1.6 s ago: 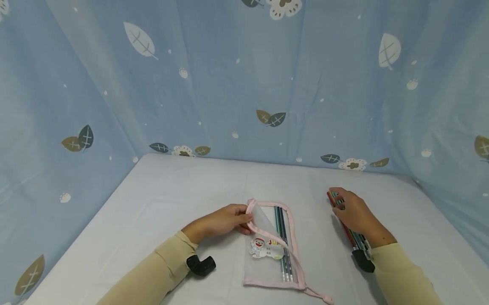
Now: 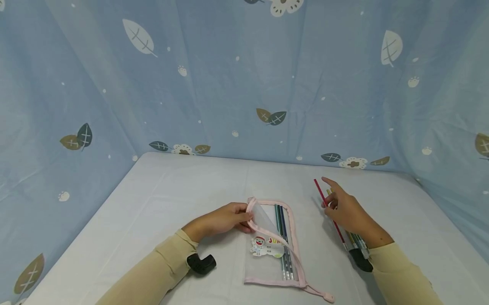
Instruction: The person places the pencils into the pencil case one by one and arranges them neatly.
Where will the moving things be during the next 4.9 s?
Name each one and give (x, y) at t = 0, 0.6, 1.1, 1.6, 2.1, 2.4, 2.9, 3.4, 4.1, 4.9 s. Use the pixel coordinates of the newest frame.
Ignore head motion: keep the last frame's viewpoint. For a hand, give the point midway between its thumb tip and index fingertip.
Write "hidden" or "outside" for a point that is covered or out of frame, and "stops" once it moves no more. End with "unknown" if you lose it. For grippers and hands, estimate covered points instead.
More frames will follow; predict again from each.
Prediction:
red pencil: (330, 213) (319, 215) (305, 223) (296, 232) (291, 240) (289, 241) stops
right hand: (324, 194) (317, 190) (303, 198) (292, 208) (284, 215) (282, 217) (278, 217) (284, 213) (314, 204) (329, 202)

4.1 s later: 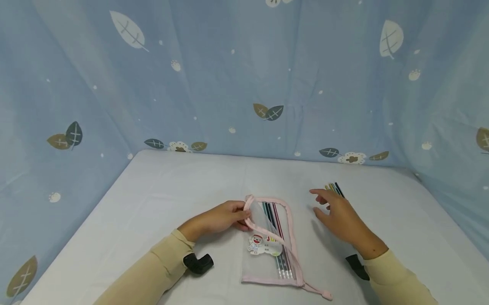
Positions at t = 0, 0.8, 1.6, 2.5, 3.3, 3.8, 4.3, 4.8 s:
yellow pencil: (338, 214) (338, 214) (338, 221) (335, 219) (335, 214) (329, 215) (317, 218) (307, 216)
right hand: (312, 202) (328, 200) (329, 206) (328, 199) (331, 189) (324, 189) (315, 191) (309, 193)

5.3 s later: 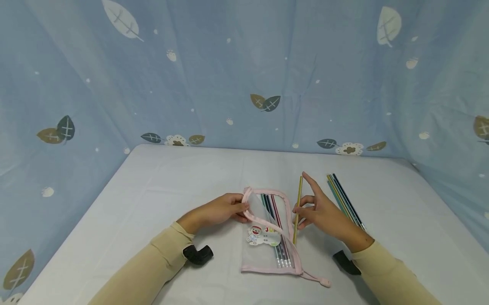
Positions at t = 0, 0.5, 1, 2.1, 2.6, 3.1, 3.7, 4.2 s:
yellow pencil: (298, 213) (289, 219) (284, 225) (280, 231) stops
right hand: (297, 191) (286, 195) (279, 198) (269, 209) (275, 206) (297, 202) (324, 190) (333, 192)

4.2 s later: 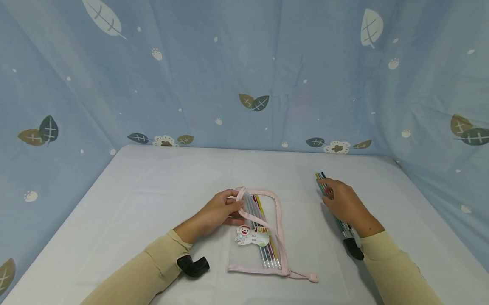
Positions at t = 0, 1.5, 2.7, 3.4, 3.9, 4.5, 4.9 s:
teal striped pencil: hidden (328, 206) (315, 200) (297, 207) (282, 216) (271, 225) (271, 231)
right hand: (320, 191) (321, 192) (313, 179) (293, 182) (275, 192) (263, 204) (261, 208)

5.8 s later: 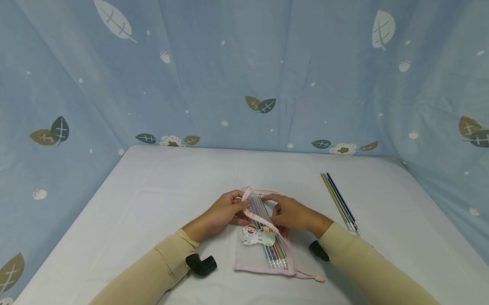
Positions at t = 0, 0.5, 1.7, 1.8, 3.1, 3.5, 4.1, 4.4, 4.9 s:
yellow pencil: (337, 203) (337, 203) (337, 203) (337, 203) (337, 203) (338, 207) (330, 212) (330, 210) (327, 204)
right hand: (263, 210) (264, 213) (305, 193) (308, 191) (325, 191) (327, 192) (327, 193) (326, 191) (326, 183)

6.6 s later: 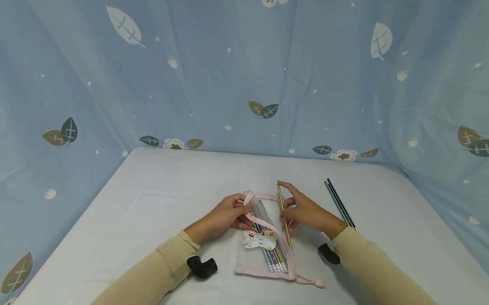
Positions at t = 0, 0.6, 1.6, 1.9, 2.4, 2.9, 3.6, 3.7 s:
yellow pencil: (286, 220) (278, 230) (273, 235) stops
right hand: (278, 198) (269, 208) (265, 219) (268, 217) (281, 211) (296, 204) (318, 193) (319, 193)

